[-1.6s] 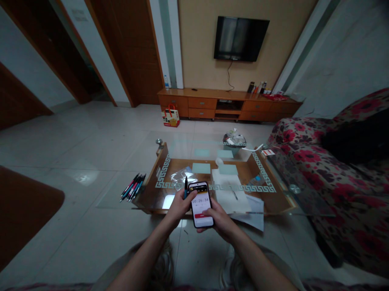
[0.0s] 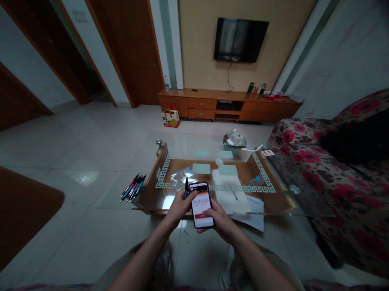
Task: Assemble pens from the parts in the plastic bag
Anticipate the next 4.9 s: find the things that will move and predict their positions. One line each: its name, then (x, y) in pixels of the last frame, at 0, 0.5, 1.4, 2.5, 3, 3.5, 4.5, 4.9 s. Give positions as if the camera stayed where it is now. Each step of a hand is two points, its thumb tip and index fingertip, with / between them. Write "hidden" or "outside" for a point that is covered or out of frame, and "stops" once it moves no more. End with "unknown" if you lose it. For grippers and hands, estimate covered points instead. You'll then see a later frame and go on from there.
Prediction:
smartphone: (201, 205) (201, 205) (201, 205) (206, 203) (205, 202) (207, 201) (244, 206) (308, 249)
blue and black pen: (186, 190) (186, 191) (186, 190) (188, 191) (188, 191) (190, 188) (163, 179) (159, 179)
left hand: (198, 192)/(196, 195) (198, 192)/(197, 193) (198, 192)/(197, 193) (200, 197)/(200, 191) (199, 193)/(199, 191) (197, 192)/(200, 192) (173, 183)/(169, 182) (169, 184)/(166, 184)
right hand: (204, 213)/(200, 200) (204, 212)/(200, 200) (204, 212)/(200, 200) (209, 203)/(205, 193) (211, 199)/(204, 194) (215, 194)/(203, 193) (253, 202)/(240, 194) (326, 250)/(304, 231)

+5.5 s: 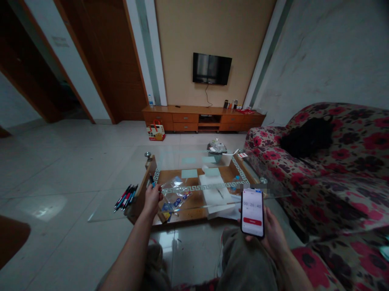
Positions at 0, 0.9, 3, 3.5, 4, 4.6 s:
blue and black pen: (153, 184) (157, 182) (149, 188) (151, 186) (160, 188) (177, 184)
left hand: (161, 185)/(158, 187) (162, 189)/(163, 183) (155, 194)/(155, 188) (156, 193)/(156, 188) (163, 192)/(160, 190) (179, 187)/(179, 183)

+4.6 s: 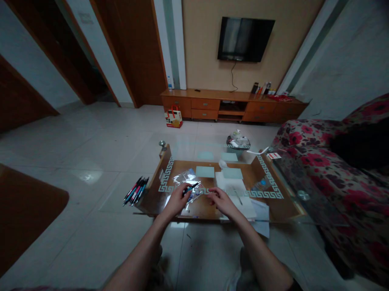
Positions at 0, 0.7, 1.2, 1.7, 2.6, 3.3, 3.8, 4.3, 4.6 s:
blue and black pen: (189, 188) (204, 188) (207, 197) (208, 198) (207, 197) stops
small pen tip cone: hidden hidden hidden hidden hidden (214, 196) (232, 191) (230, 195) (231, 197)
left hand: (191, 193)/(192, 187) (205, 190)/(206, 189) (206, 200)/(207, 196) (207, 200)/(207, 199) (205, 200)/(206, 198) (206, 201)/(206, 199) (204, 199)/(207, 198) stops
right hand: (209, 192)/(208, 190) (214, 185)/(214, 194) (216, 193)/(215, 203) (216, 195)/(214, 204) (216, 194)/(216, 204) (215, 197)/(215, 197) (236, 193)/(232, 192) (234, 197)/(230, 194) (234, 198)/(231, 192)

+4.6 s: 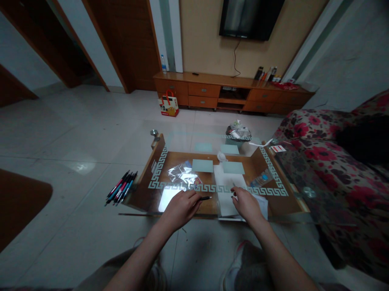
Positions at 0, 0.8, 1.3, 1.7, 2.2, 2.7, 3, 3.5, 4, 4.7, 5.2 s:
blue and black pen: (202, 198) (205, 203) (205, 201) (205, 199) (206, 197) (205, 197) (203, 197) (204, 198) (204, 197) (208, 203) (207, 202)
short black pen grip sleeve: hidden hidden hidden (212, 198) (215, 195) (243, 182) (243, 190) (238, 196) stops
left hand: (199, 202)/(202, 200) (203, 207)/(207, 204) (202, 205)/(205, 203) (202, 203)/(210, 196) (200, 203)/(209, 196) (200, 203)/(208, 196) (200, 203)/(209, 195) (200, 204)/(208, 196) (200, 203)/(208, 195) (203, 206)/(209, 203) (204, 207)/(210, 203)
right hand: (236, 198)/(232, 191) (212, 201)/(211, 212) (213, 203)/(211, 206) (214, 201)/(210, 197) (219, 196)/(215, 193) (243, 184)/(240, 181) (244, 193)/(241, 190) (240, 199)/(236, 195) (243, 200)/(237, 188) (215, 200)/(215, 216) (214, 201)/(213, 212)

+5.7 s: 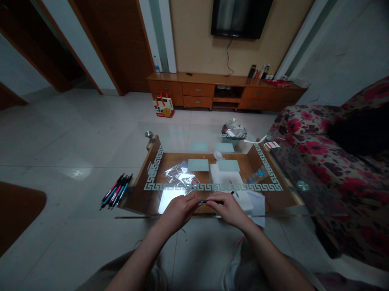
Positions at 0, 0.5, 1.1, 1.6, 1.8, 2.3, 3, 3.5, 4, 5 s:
blue and black pen: (202, 202) (202, 201) (201, 201) (201, 198) stops
black pen front barrel: hidden hidden (206, 199) (206, 197) (206, 196) (206, 194) (211, 191) (233, 182) (227, 191) (226, 193)
left hand: (199, 206)/(204, 202) (199, 205)/(203, 202) (200, 205)/(204, 201) (198, 203)/(203, 200) (199, 204)/(204, 199) (198, 202)/(205, 195) stops
right hand: (208, 203)/(204, 206) (209, 198)/(211, 209) (208, 199)/(209, 201) (209, 197)/(208, 195) (210, 197)/(208, 195) (212, 195)/(210, 192) (217, 187)/(215, 189) (237, 182)/(235, 178) (228, 193)/(224, 191) (219, 192)/(216, 188)

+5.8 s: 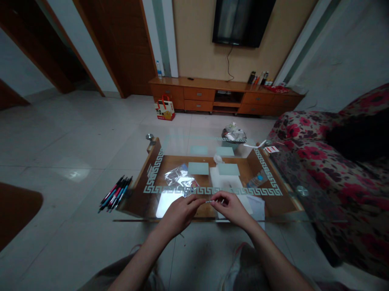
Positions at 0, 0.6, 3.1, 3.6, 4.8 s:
blue and black pen: (202, 202) (198, 200) (191, 203) (194, 202) (184, 213)
thin pen refill: (208, 202) (207, 200) (204, 197) (202, 191) (205, 202)
left hand: (195, 208)/(207, 201) (193, 206)/(202, 202) (196, 207)/(200, 202) (196, 206)/(199, 197) (192, 202)/(191, 196)
right hand: (212, 202)/(212, 201) (216, 199)/(215, 200) outside (205, 210)/(198, 198) (206, 211)/(202, 199)

